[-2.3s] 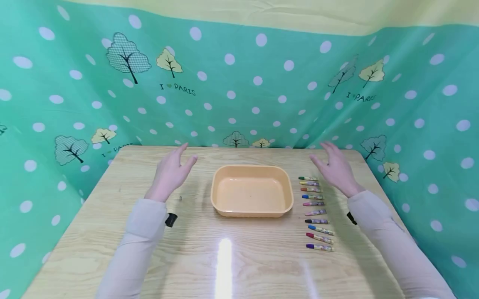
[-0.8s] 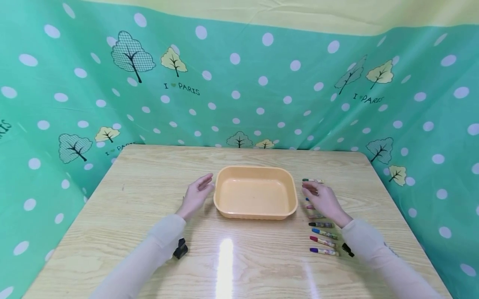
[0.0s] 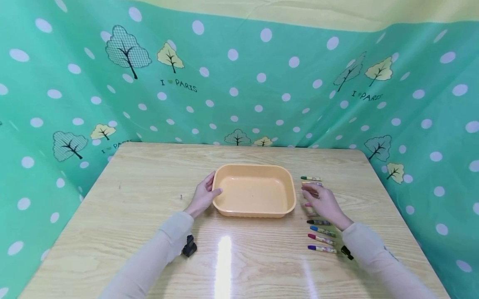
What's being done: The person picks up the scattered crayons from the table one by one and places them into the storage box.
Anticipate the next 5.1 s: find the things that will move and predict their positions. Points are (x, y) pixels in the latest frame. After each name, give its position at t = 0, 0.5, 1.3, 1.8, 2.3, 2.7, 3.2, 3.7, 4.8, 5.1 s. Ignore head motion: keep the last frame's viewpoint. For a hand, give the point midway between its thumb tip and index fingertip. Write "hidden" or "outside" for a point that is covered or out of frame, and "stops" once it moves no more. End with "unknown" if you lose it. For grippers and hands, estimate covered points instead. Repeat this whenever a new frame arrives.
green crayon: (311, 178) (311, 178) (311, 178) (309, 178) (309, 176) (310, 175) (305, 172) (292, 171) (265, 172) (259, 174)
right hand: (302, 189) (307, 185) (311, 173) (309, 177) (308, 178) (309, 175) (304, 172) (290, 171) (261, 173) (255, 173)

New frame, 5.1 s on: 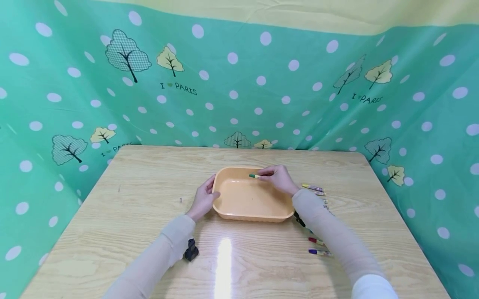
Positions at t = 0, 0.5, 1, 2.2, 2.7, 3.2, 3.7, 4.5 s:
right hand: (256, 176) (254, 183) (254, 183) (280, 166) (318, 176) (314, 183) (311, 186) (310, 182)

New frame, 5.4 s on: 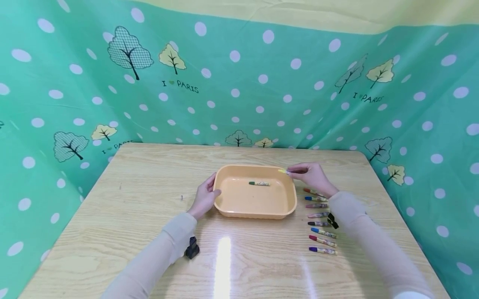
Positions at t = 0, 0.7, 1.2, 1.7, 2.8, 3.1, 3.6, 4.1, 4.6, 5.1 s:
yellow crayon: (288, 173) (267, 176) (260, 177) (259, 184) stops
right hand: (286, 172) (265, 176) (256, 178) (255, 183) (255, 178) (255, 176) (266, 165) (307, 174) (314, 185) (311, 190)

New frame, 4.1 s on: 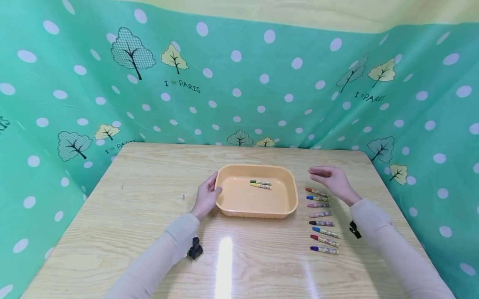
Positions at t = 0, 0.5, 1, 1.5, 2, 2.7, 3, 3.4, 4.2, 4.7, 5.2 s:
orange crayon: (317, 192) (317, 192) (316, 191) (316, 191) (313, 184) (294, 172) (280, 174) (266, 176) (259, 181) (259, 187) (259, 194)
right hand: (308, 173) (316, 185) (313, 190) (313, 191) (310, 183) (291, 171) (277, 173) (263, 175) (256, 182) stops

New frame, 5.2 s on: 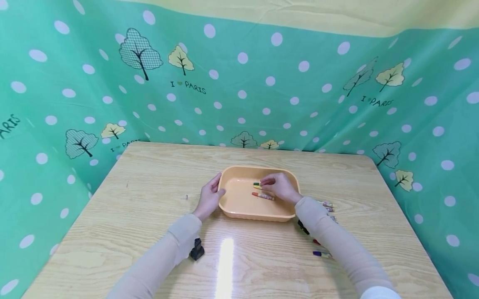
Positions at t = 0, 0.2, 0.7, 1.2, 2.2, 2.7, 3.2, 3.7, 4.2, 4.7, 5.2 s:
dark blue crayon: (321, 202) (321, 202) (321, 202) (321, 202) (321, 202) (321, 203) (320, 202) (319, 189) (296, 178) (273, 178) (266, 182)
right hand: (258, 186) (258, 184) (259, 182) (280, 175) (323, 198) (320, 202) (320, 202) (319, 190) (295, 177) (271, 178) (264, 181)

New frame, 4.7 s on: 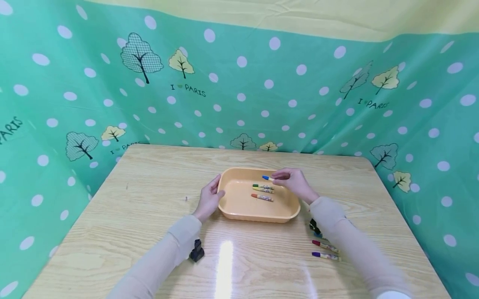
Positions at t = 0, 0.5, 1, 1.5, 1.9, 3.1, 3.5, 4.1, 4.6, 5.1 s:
dark blue crayon: (272, 179) (265, 183) (263, 189) (263, 194) stops
pink crayon: (320, 211) (320, 211) (320, 211) (320, 211) (320, 211) (320, 211) (320, 211) (321, 211) (320, 210) (319, 201)
right hand: (270, 180) (263, 182) (260, 188) (259, 187) (259, 185) (309, 184) (319, 200) (320, 209) (318, 210) (316, 201)

